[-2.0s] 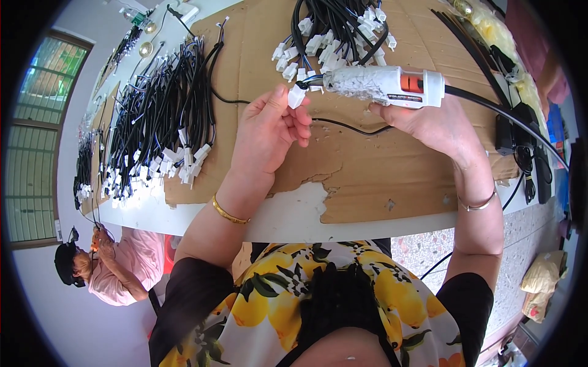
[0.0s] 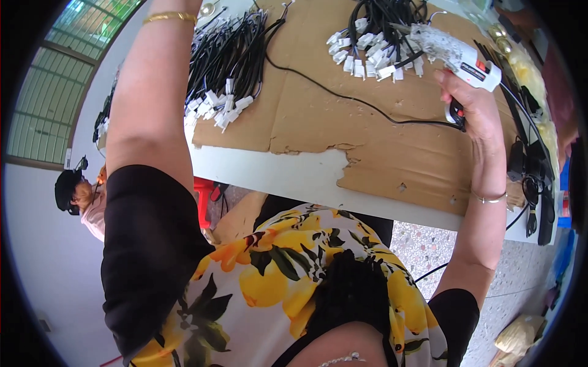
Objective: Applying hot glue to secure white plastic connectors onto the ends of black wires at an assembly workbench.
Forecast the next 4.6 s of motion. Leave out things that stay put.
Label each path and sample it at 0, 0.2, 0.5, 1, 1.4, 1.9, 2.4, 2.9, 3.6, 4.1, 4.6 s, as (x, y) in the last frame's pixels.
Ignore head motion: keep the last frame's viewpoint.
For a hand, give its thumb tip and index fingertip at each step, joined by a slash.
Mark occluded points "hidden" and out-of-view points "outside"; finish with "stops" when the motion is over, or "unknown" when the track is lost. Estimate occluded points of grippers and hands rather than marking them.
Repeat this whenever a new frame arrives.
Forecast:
white hot glue gun: (457, 57) (453, 58) (453, 59) (450, 63) (445, 66) (456, 56) (471, 56) (470, 55) (473, 58) (469, 60) (432, 75)
black wire with white connector: hidden hidden (245, 64) (252, 101) (245, 108) hidden hidden hidden hidden hidden (247, 105)
black wire with white connector: hidden hidden hidden hidden hidden hidden (362, 53) (352, 36) (351, 21) (350, 10) (349, 69)
right hand: (440, 77)/(436, 72) (436, 78)/(437, 73) (434, 79)/(436, 74) (433, 83)/(435, 79) (433, 89)/(434, 80) (444, 78)/(442, 78) (453, 69)/(451, 69) (451, 66)/(448, 70) (459, 70)/(456, 75) (456, 76)/(450, 79) (423, 97)/(426, 89)

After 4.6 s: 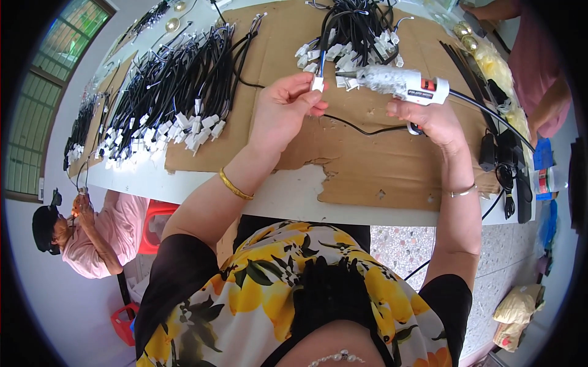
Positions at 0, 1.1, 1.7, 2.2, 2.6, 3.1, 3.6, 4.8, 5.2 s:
white hot glue gun: (401, 84) (388, 98) (389, 98) (390, 99) (389, 100) (390, 98) (393, 95) (389, 97) (388, 96)
right hand: (394, 107)/(395, 98) (383, 115)/(384, 103) (383, 115)/(385, 101) (379, 114)/(386, 102) (380, 116)/(385, 103) (380, 114)/(388, 102) stops

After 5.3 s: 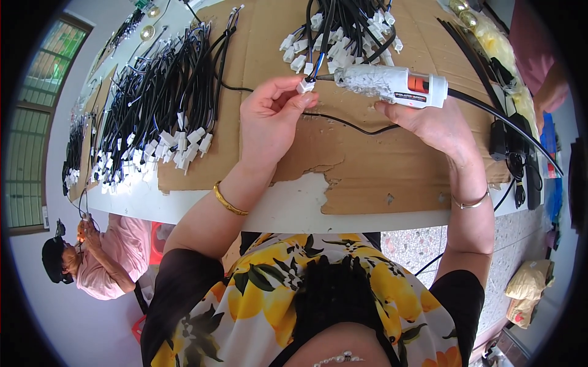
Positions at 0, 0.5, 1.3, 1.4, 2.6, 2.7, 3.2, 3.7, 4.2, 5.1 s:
white hot glue gun: (390, 85) (388, 90) (390, 89) (390, 89) (391, 89) (392, 88) (395, 86) (396, 82) (393, 73) (393, 74)

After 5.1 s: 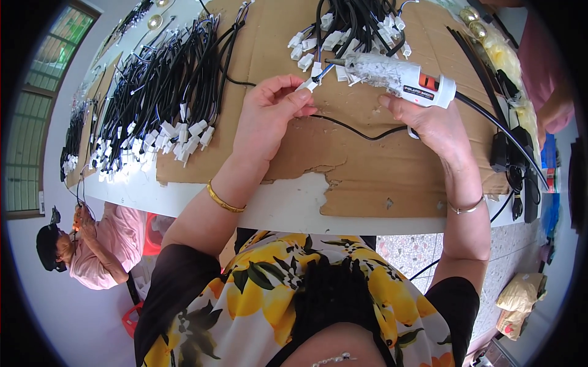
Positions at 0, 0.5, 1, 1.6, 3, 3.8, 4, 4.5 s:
white hot glue gun: (400, 78) (393, 88) (388, 94) (391, 94) (397, 91) stops
right hand: (388, 105)/(392, 97) (380, 109)/(385, 96) (378, 114)/(386, 99) (382, 113)/(391, 98) (384, 113)/(388, 98) (382, 114)/(391, 101) (383, 111)/(386, 100) (388, 115)/(390, 100)

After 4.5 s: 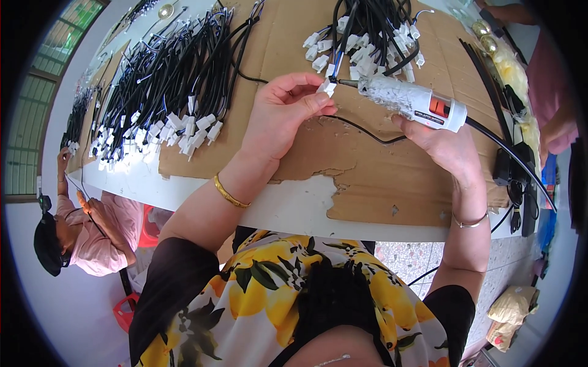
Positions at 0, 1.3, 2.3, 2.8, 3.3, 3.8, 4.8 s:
white hot glue gun: (412, 101) hidden (404, 101) (405, 101) (399, 82) (392, 70) (387, 73)
black wire with white connector: (327, 88) (325, 87) (323, 86) (323, 87) (316, 81) (308, 77) (308, 70)
left hand: (321, 94)/(323, 83) (323, 97)/(316, 88) (320, 97)/(310, 89) (320, 98)/(309, 90) (316, 90)/(302, 87) (312, 86)/(294, 86) (299, 77)/(291, 80)

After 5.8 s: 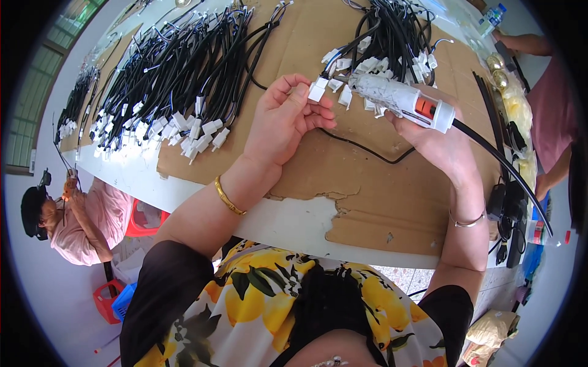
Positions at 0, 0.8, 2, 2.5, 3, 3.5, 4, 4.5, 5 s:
white hot glue gun: (401, 100) (404, 97) (411, 97) (398, 103) (401, 103) (424, 99) (411, 104) (407, 103) (414, 100)
black wire with white connector: (318, 89) (316, 92) (323, 91) (322, 93) (321, 91) (323, 94) (325, 95) (327, 97) (318, 89)
left hand: (302, 85)/(312, 84) (301, 86)/(313, 84) (314, 96)/(311, 79) (317, 100)/(309, 85) (317, 99)/(305, 84) (322, 105)/(308, 88) (324, 105)/(312, 90) (324, 106)/(314, 93) (315, 97)/(302, 86)
right hand: (396, 119)/(399, 100) (395, 113)/(400, 100) (399, 118)/(400, 105) (392, 122)/(391, 108) (394, 121)/(397, 106) (415, 120)/(413, 104) (403, 125)/(406, 111) (402, 121)/(407, 108) (411, 119)/(413, 103)

